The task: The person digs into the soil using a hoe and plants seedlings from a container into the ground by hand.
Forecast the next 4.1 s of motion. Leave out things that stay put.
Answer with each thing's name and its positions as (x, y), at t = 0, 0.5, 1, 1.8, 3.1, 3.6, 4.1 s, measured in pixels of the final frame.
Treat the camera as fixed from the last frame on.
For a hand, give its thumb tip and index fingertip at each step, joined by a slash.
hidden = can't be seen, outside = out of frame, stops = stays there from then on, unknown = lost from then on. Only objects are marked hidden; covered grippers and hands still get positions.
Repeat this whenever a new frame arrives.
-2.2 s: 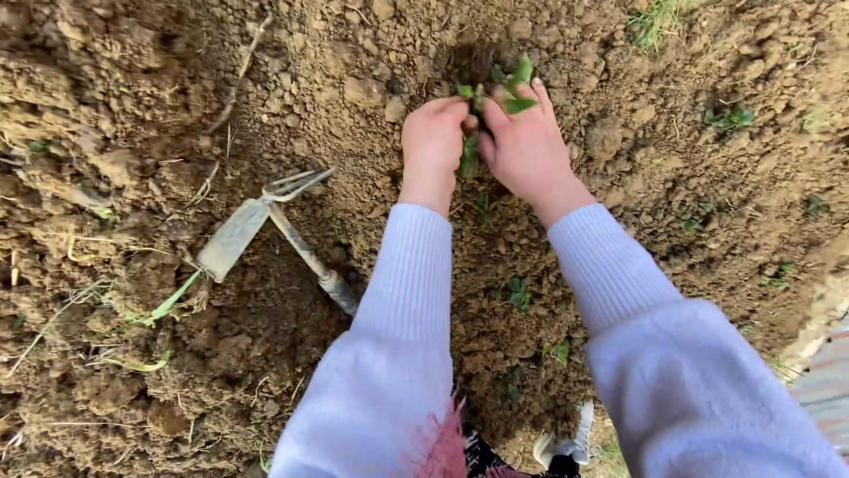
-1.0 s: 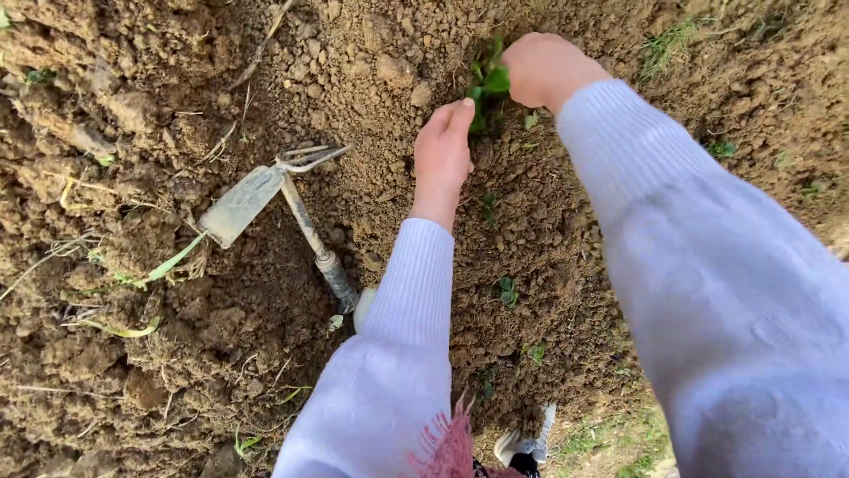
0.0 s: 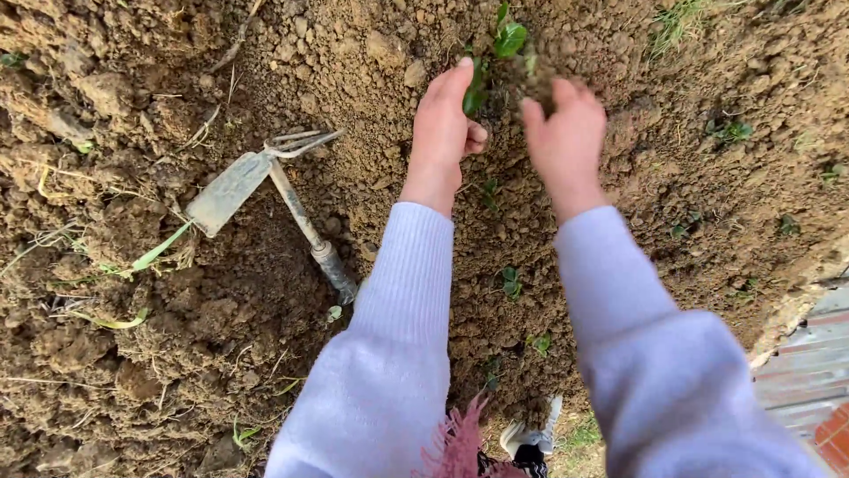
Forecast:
left hand: (468, 63)/(464, 68) (469, 61)/(468, 47) (359, 139)/(371, 119) (504, 103)/(493, 104) (463, 89)/(456, 60) (455, 97)/(452, 53) (447, 104)/outside
right hand: (523, 104)/(540, 81) (482, 135)/(465, 128) unknown

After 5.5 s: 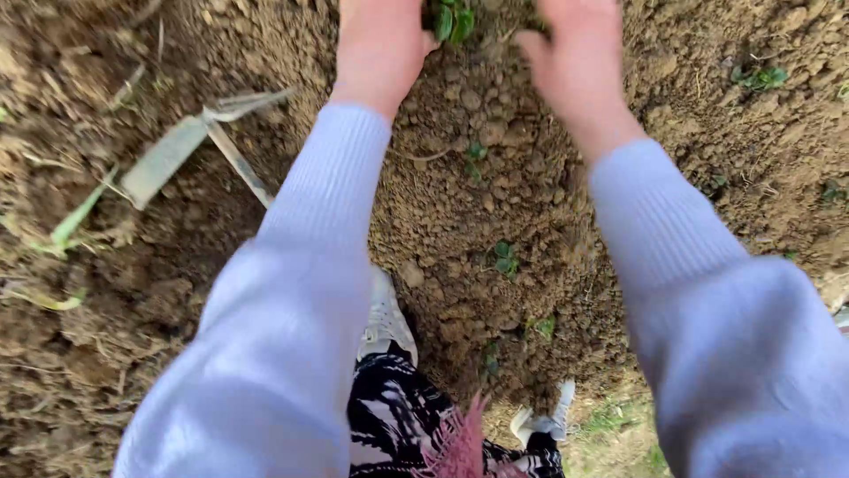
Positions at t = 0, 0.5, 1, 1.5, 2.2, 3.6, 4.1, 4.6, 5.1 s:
small hand hoe: (241, 165) (241, 165) (241, 165) (241, 165) (241, 165) (241, 165) (269, 193) outside hidden
left hand: (430, 37)/outside (389, 184)/(372, 135) (395, 285)/(373, 249) (446, 242)/(484, 212) (448, 274)/(446, 238) outside/(300, 440) (264, 420)/(241, 376) (323, 350)/(294, 305) (341, 323)/(305, 281)
right hand: (511, 33)/outside (568, 162)/(581, 123) (582, 234)/(589, 197) (548, 200)/(554, 204) (536, 277)/(559, 234) (400, 315)/(407, 280) (335, 273)/(362, 274) outside (430, 20)/(405, 66)

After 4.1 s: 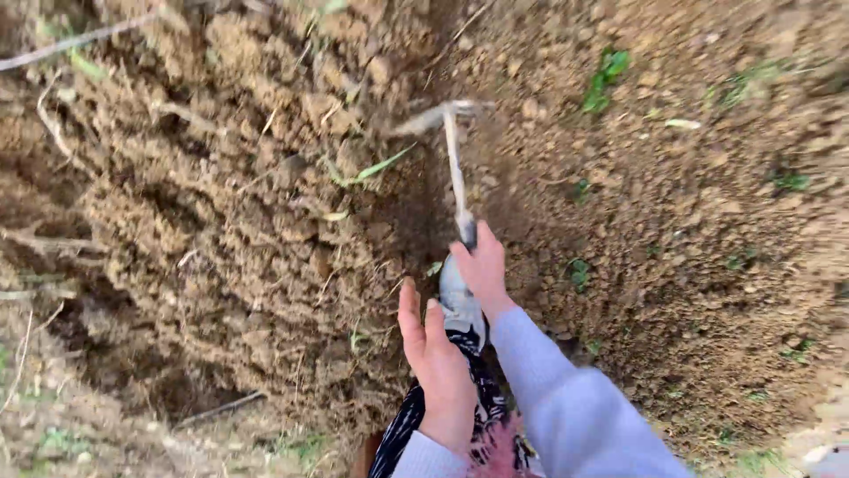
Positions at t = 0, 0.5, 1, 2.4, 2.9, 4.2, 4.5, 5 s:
small hand hoe: (456, 170) outside outside outside outside outside outside hidden
left hand: (430, 306)/(407, 283) (490, 260)/(466, 236) (504, 246)/(475, 224) (481, 258)/(452, 230) (480, 245)/(453, 215) outside outside outside
right hand: (456, 243)/(477, 248) outside (597, 90)/(572, 111) (652, 34)/(611, 46) (527, 108)/(507, 121) outside outside outside

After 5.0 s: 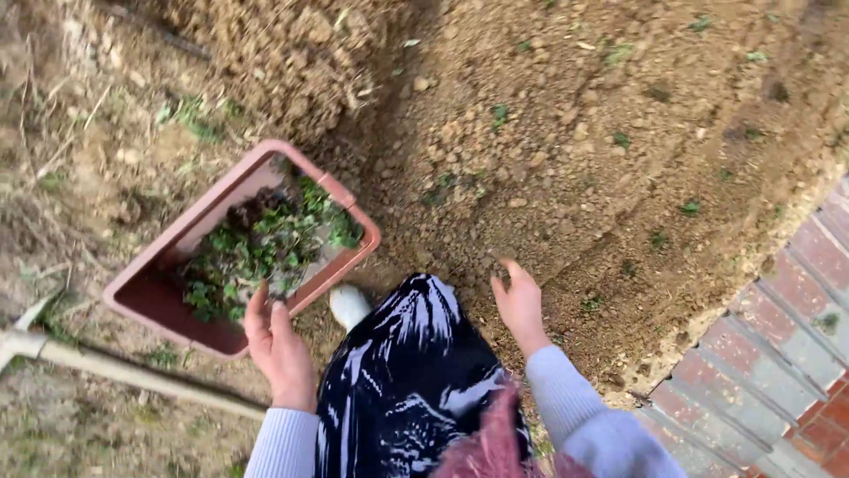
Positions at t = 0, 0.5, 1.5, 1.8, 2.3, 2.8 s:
seedling with muddy roots: hidden hidden (212, 290) (197, 316) (228, 293) (303, 262)
left hand: (277, 306)/(262, 283) (236, 305)/(227, 298) (217, 302)/(214, 298) (207, 331)/(206, 328) (223, 314)/(222, 308) (258, 281)/(258, 269)
right hand: (493, 277)/(497, 254) (363, 243)/(360, 230) (333, 265)/(329, 256) (333, 273)/(326, 261) (222, 262)/(251, 269) (300, 265)/(306, 256)

